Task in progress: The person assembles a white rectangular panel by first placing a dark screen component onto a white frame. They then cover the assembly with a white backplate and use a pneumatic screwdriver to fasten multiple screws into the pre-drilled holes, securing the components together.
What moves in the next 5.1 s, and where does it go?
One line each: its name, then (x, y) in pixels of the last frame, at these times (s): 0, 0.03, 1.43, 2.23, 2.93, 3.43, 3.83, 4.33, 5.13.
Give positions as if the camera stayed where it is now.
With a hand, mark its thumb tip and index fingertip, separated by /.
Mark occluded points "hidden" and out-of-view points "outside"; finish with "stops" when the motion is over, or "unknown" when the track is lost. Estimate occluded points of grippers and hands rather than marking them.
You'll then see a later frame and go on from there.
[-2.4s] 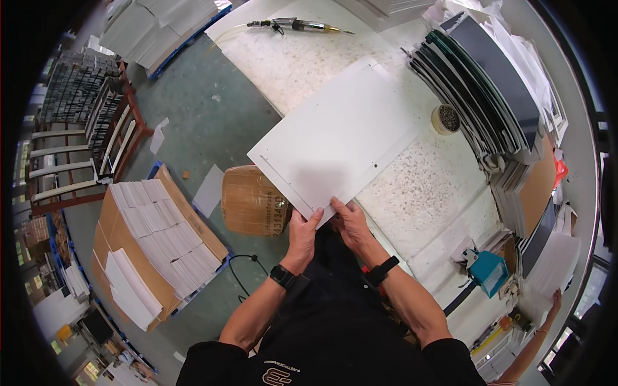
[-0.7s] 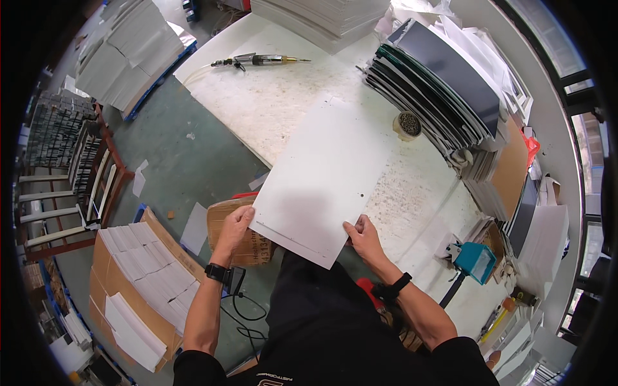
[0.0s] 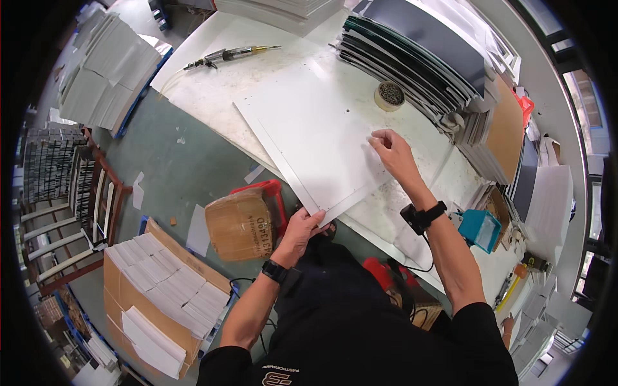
white rectangular panel with backplate: (314, 140) (313, 140) (349, 161) (354, 163) (346, 164) (338, 164) (335, 159) (361, 159) (369, 146)
left hand: (321, 210)/(324, 206) (324, 210)/(327, 207) (347, 208)/(346, 208) (350, 214)/(350, 211) (347, 229)/(345, 225) (339, 231)/(335, 222) (332, 228)/(328, 221) (354, 221)/(354, 225) (324, 185)/(327, 163)
right hand: (371, 144)/(373, 142) (371, 152)/(372, 151) (366, 221)/(362, 219) (369, 224)/(365, 223) (363, 220)/(359, 218) (353, 217)/(352, 212) (363, 206)/(357, 206) (390, 179)/(392, 186) (377, 197)/(399, 183)

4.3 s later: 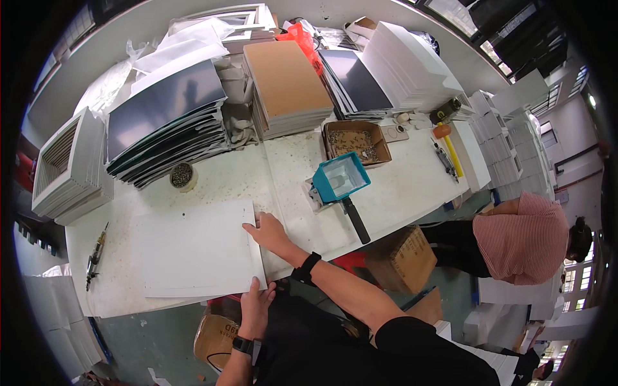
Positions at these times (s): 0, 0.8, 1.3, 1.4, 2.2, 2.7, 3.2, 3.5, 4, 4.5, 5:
white rectangular panel with backplate: (201, 249) (198, 235) (195, 244) (199, 239) (195, 244) (196, 246) (193, 242) (201, 236) stops
pneumatic screwdriver: (97, 255) (97, 255) (97, 255) (97, 255) (97, 255) (97, 255) (97, 255) (97, 255) (102, 254) (92, 264) (116, 204)
left hand: (253, 279)/(261, 278) (209, 284)/(195, 270) (163, 258)/(149, 236) (163, 254)/(150, 229) (163, 263)/(149, 228) (166, 285)/(147, 245) (167, 283)/(146, 242) (136, 267)/(120, 243) (101, 283)/(91, 262) (86, 289)/(79, 263) (89, 287)/(82, 272)
right hand: (243, 226)/(254, 224) (250, 247)/(251, 221) (230, 250)/(225, 216) (224, 249)/(218, 210) (220, 252)/(212, 206) (217, 274)/(209, 226) (215, 271)/(208, 222) (218, 270)/(211, 222) (182, 254)/(179, 227) (103, 279)/(82, 252) (118, 219)/(118, 209)

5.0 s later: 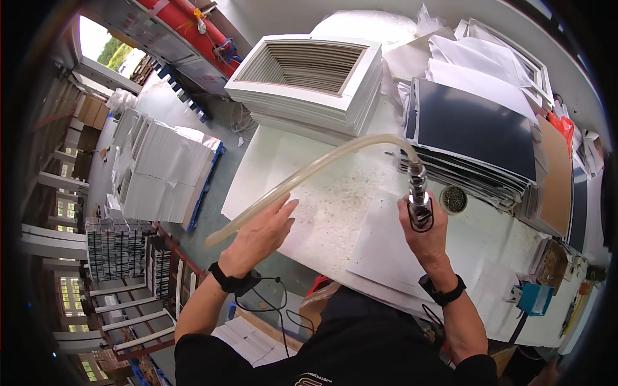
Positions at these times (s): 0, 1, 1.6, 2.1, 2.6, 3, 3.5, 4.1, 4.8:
pneumatic screwdriver: (419, 201) (515, 282) (501, 289) (492, 306) (482, 303) (476, 300) (439, 302) (397, 287) (397, 286)
left hand: (287, 224)/(291, 206) (440, 211)/(446, 205) (444, 192)/(449, 192) (453, 198)/(455, 197) (432, 252)/(434, 249) (430, 246)/(431, 243) (388, 247)/(389, 245) (355, 263)/(358, 258) (355, 264)/(359, 257)
right hand: (401, 207)/(410, 200) (506, 268)/(504, 270) (491, 280)/(489, 277) (491, 292)/(490, 289) (484, 288)/(482, 286) (477, 284)/(475, 284) (455, 294)/(453, 288) (411, 278)/(406, 274) (410, 275)/(405, 272)

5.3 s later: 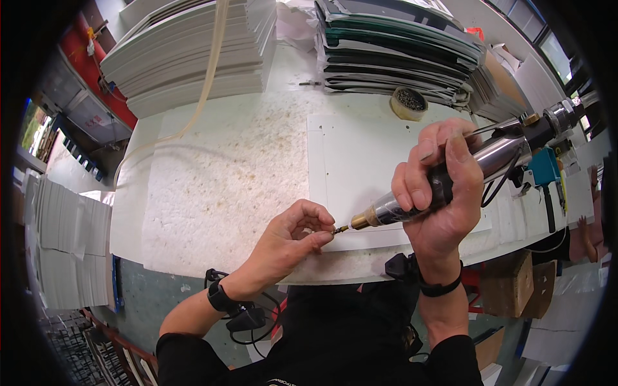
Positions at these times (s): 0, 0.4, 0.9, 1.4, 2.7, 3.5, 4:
pneumatic screwdriver: (454, 176) (443, 174) (428, 178) (411, 164) (523, 171) (482, 140) (396, 55)
small metal screw: hidden hidden hidden hidden (372, 183) (362, 182) (337, 128)
left hand: (328, 236)/(328, 222) (332, 240)/(340, 222) (328, 245)/(336, 218) (329, 251)/(338, 220) (373, 180)/(370, 173) (358, 181)/(356, 172) (327, 135)/(331, 123)
right hand: (458, 131)/(440, 141) (384, 158)/(390, 154) (355, 177)/(373, 171) (350, 167)/(347, 147) (545, 135)/(529, 127) (498, 99)/(482, 98) (365, 29)/(363, 36)

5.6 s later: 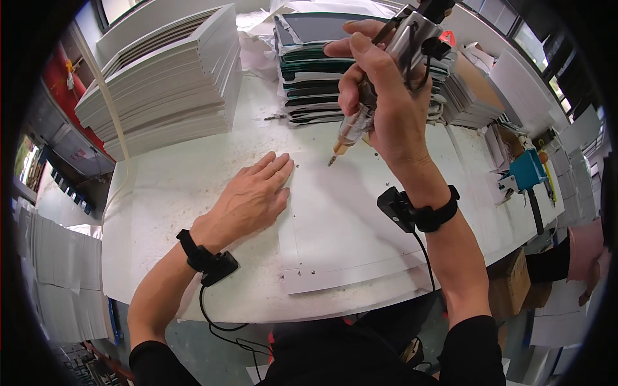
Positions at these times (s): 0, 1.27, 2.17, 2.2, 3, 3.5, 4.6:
white rectangular panel with backplate: (372, 217) (372, 217) (372, 217) (372, 217) (372, 217) (372, 217) (325, 210)
pneumatic screwdriver: (386, 77) (540, 223) (541, 217) (541, 215) (531, 207) (526, 203) (539, 231)
small metal screw: hidden (409, 231) (432, 229) (437, 228) (470, 236) (408, 262) (408, 262)
left hand: (285, 194)/(291, 164) (426, 233)/(421, 226) (439, 233)/(438, 223) (442, 233)/(442, 223) (454, 231)/(459, 224) (450, 224)/(456, 215) (412, 259)/(422, 247)
right hand: (363, 42)/(348, 35) (558, 202)/(550, 186) (549, 193)/(540, 183) (545, 192)/(537, 186) (518, 191)/(515, 192) (505, 204)/(500, 190) (538, 212)/(536, 196)

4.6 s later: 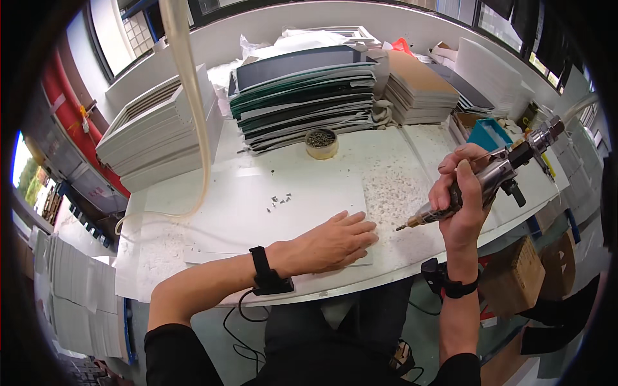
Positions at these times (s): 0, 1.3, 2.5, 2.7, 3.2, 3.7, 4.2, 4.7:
pneumatic screwdriver: (475, 185) (442, 160) (407, 137) (401, 128) (363, 103) (355, 104) (347, 101) (394, 124)
small metal screw: hidden hidden (342, 205) (342, 201) (340, 169) (336, 159) (333, 165) (333, 165)
left hand: (361, 251)/(370, 238) (289, 211)/(285, 208) (336, 199)/(334, 190) (335, 195)/(334, 187) (335, 173)/(336, 165) (328, 193)/(334, 174) (314, 186)/(323, 171) (276, 202)/(276, 197)
right hand: (462, 164)/(458, 150) (434, 135)/(429, 131) (415, 107)/(404, 105) (399, 99)/(392, 100) (337, 97)/(338, 101) (327, 101)/(331, 107) (326, 97)/(325, 98) (383, 108)/(376, 99)

